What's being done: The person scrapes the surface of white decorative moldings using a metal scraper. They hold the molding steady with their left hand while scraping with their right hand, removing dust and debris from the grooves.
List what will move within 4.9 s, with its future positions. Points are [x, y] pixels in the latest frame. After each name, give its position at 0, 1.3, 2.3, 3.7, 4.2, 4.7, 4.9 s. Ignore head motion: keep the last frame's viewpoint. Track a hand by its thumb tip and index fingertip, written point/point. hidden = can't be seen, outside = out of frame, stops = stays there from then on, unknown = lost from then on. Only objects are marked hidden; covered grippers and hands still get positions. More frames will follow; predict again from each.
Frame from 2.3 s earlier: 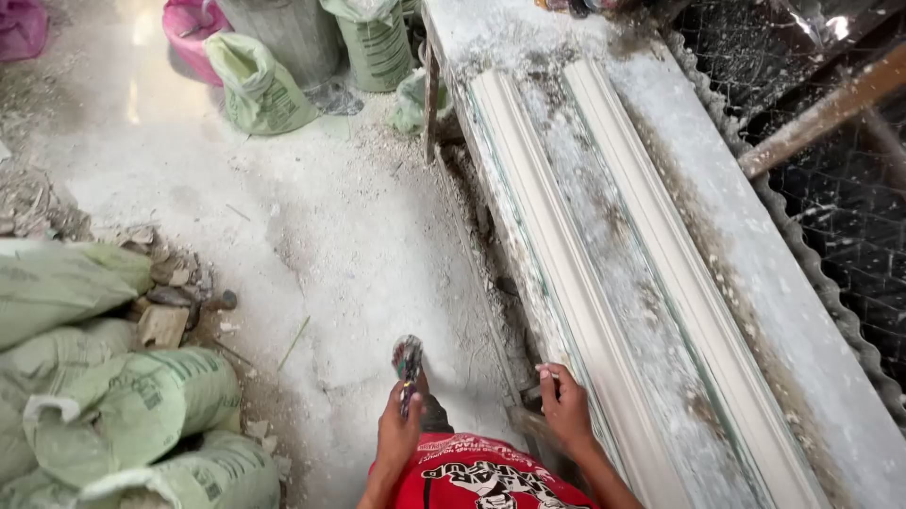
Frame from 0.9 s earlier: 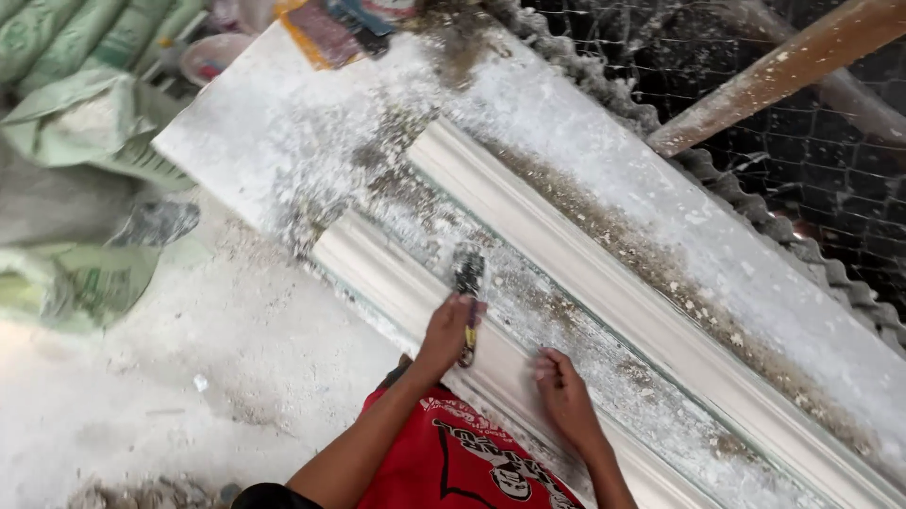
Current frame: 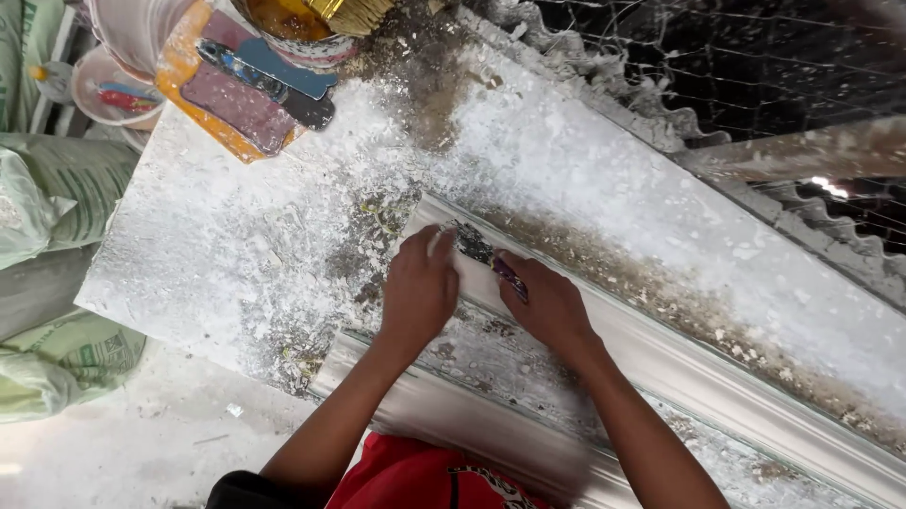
metal scraper with purple handle: [490, 259] [486, 237] [502, 250] [440, 253] [428, 371] [419, 264] [430, 232]
left hand: [446, 265]/[448, 232] [445, 245]/[450, 219] [457, 249]/[460, 227] [415, 268]/[409, 240] [421, 388]/[431, 383] [398, 307]/[405, 271] [395, 235]/[411, 204]
right hand: [502, 284]/[501, 251] [495, 255]/[488, 226] [513, 267]/[508, 239] [446, 289]/[457, 273] [462, 417]/[460, 414] [586, 410]/[613, 398] [584, 381]/[621, 373]

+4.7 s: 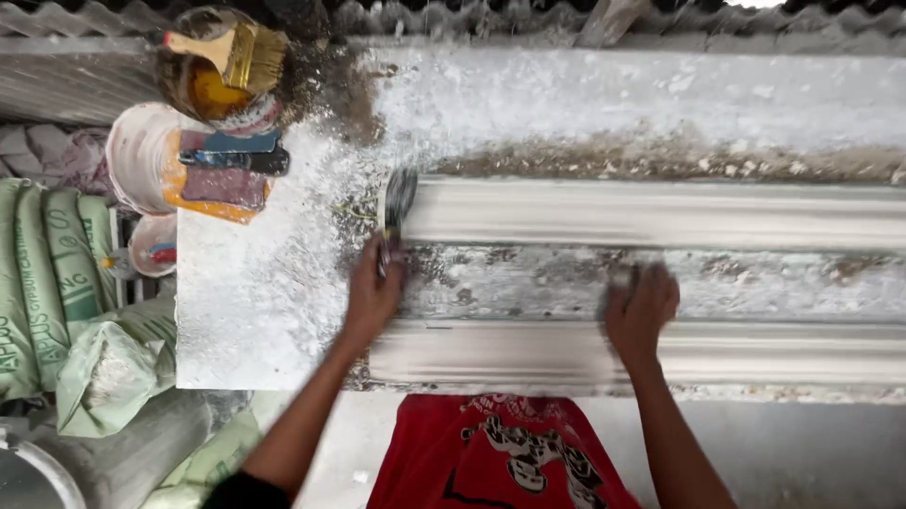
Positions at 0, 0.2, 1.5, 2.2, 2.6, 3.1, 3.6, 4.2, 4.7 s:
metal scraper with purple handle: [395, 216] [394, 191] [403, 174] [396, 171] [384, 171] [377, 171] [391, 171] [451, 174] [490, 174]
left hand: [395, 256]/[389, 228] [368, 205]/[370, 178] [351, 164]/[391, 164] [344, 157]/[387, 161] [320, 142]/[381, 150] [323, 153]/[378, 160] [346, 154]/[394, 159] [414, 164]/[448, 161] [454, 164]/[482, 160]
right hand: [619, 285]/[639, 263] [603, 261]/[633, 238] [600, 255]/[634, 235] stops

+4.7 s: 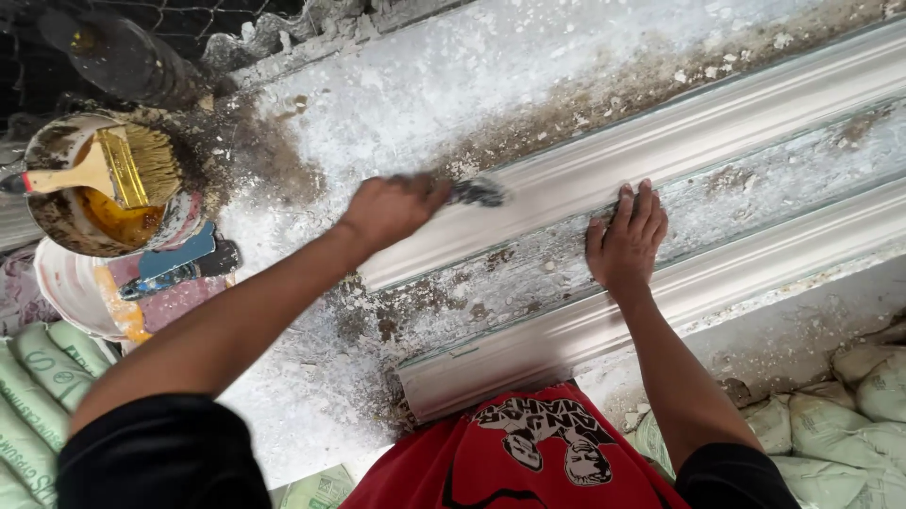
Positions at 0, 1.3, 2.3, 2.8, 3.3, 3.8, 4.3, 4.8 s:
metal scraper with purple handle: [459, 191] [593, 139] [627, 131] [635, 127] [625, 127] [672, 124] [598, 156] [628, 135]
left hand: [416, 196]/[444, 179] [562, 146]/[573, 133] [614, 132]/[601, 125] [611, 124]/[603, 128] [597, 129]/[590, 139] [625, 163]/[637, 156] [555, 180]/[579, 146] [587, 146]/[619, 122]
right hand: [597, 221]/[628, 187] [598, 219]/[631, 184] [835, 158]/[827, 148] [817, 156]/[832, 119] [813, 155]/[829, 118] [811, 158]/[829, 118] stops

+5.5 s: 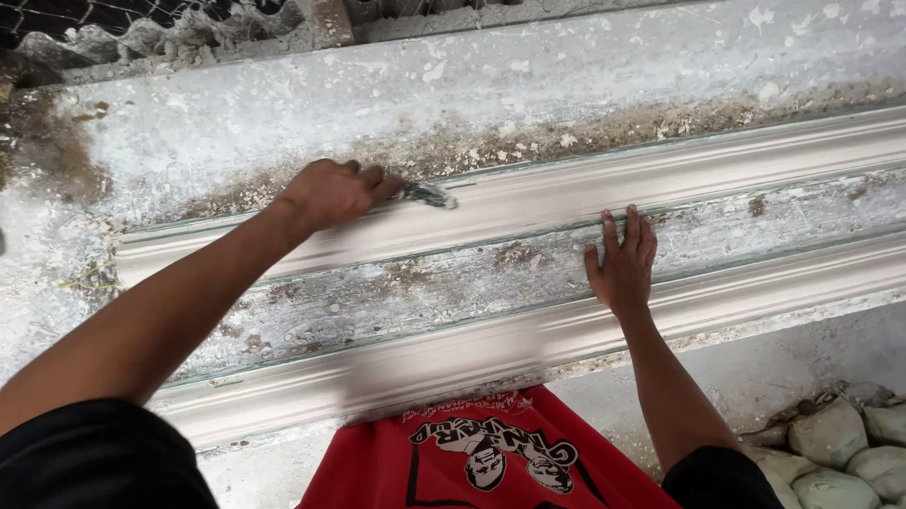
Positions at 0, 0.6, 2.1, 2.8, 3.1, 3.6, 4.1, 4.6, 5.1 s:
metal scraper with purple handle: [409, 191] [441, 185] [407, 178] [437, 182] [444, 178] [477, 192] [464, 189] [486, 182] [504, 179]
left hand: [363, 194]/[392, 178] [397, 190]/[426, 171] [410, 215]/[402, 209] [434, 208]/[425, 200] [431, 201]/[428, 176] [446, 204]/[455, 185] [414, 198]/[450, 175] [434, 187]/[475, 168] [454, 181]/[484, 164]
right hand: [591, 246]/[606, 214] [591, 246]/[607, 214] [591, 253]/[603, 218] [693, 237]/[718, 207] stops

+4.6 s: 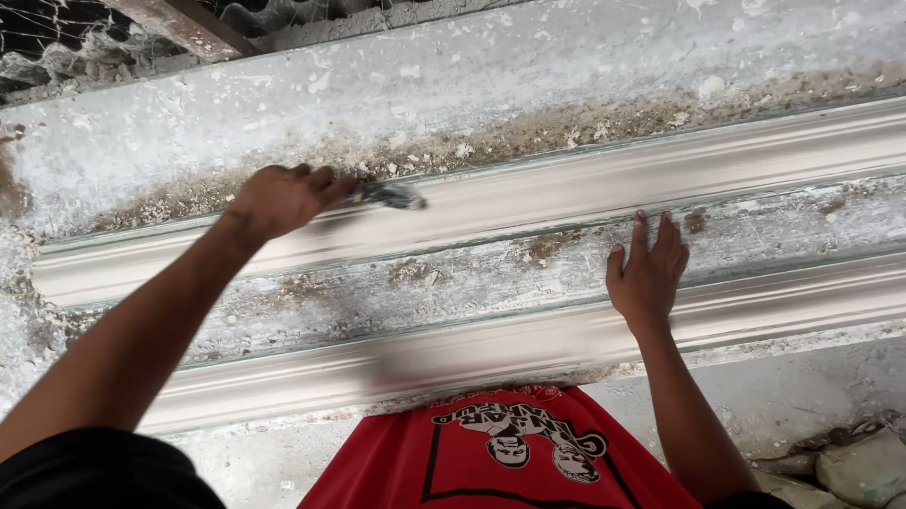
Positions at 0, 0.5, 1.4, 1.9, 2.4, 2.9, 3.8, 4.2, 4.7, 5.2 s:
metal scraper with purple handle: [374, 191] [393, 188] [407, 186] [444, 180] [487, 167] [474, 196] [438, 187] [414, 168] [450, 169] [530, 181]
left hand: [314, 197]/[359, 177] [332, 191]/[369, 173] [361, 191]/[393, 174] [409, 181]/[429, 165] [467, 176]/[458, 165] [458, 213]/[450, 197] [434, 202]/[423, 205] [414, 210]/[404, 201] [448, 191]/[433, 178] [486, 191]/[506, 167]
right hand: [619, 247]/[641, 214] [619, 247]/[642, 215] [617, 248]/[640, 214] [615, 247]/[639, 212] [613, 245]/[637, 210] [612, 251]/[637, 218] [630, 273]/[654, 236] [781, 252]/[769, 240] [776, 239]/[800, 206] [780, 234]/[798, 201]

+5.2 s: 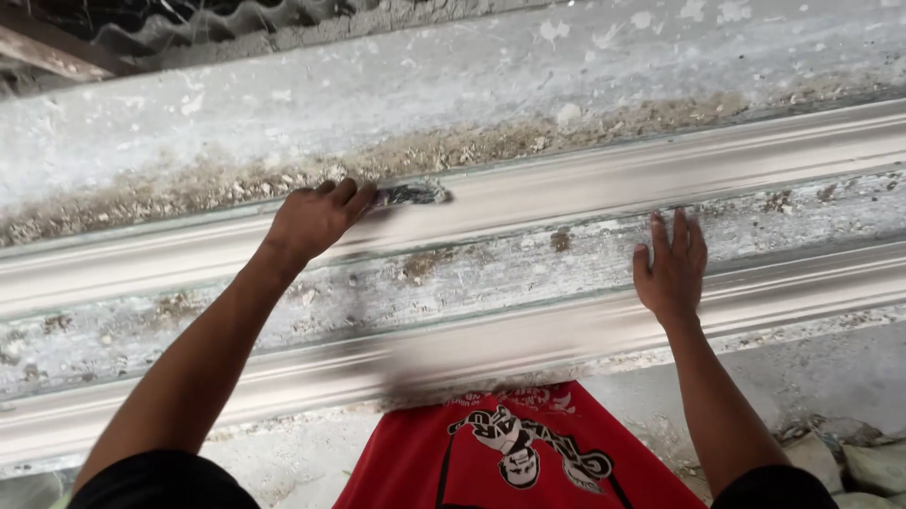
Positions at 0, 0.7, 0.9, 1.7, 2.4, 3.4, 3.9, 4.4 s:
metal scraper with purple handle: [394, 195] [437, 175] [465, 171] [532, 166] [558, 155] [523, 146] stops
left hand: [349, 205]/[367, 181] [389, 187]/[418, 162] [411, 174]/[442, 156] [483, 168]/[510, 150] [531, 160]/[533, 145] [520, 175]/[497, 161] [522, 179]/[498, 165] [523, 178]/[504, 165]
right hand: [640, 245]/[655, 214] [642, 242]/[657, 211] [644, 242]/[658, 211] [643, 244]/[656, 213] [643, 247]/[657, 216] [804, 217]/[843, 180] [844, 199]/[889, 169] [843, 198]/[883, 166]

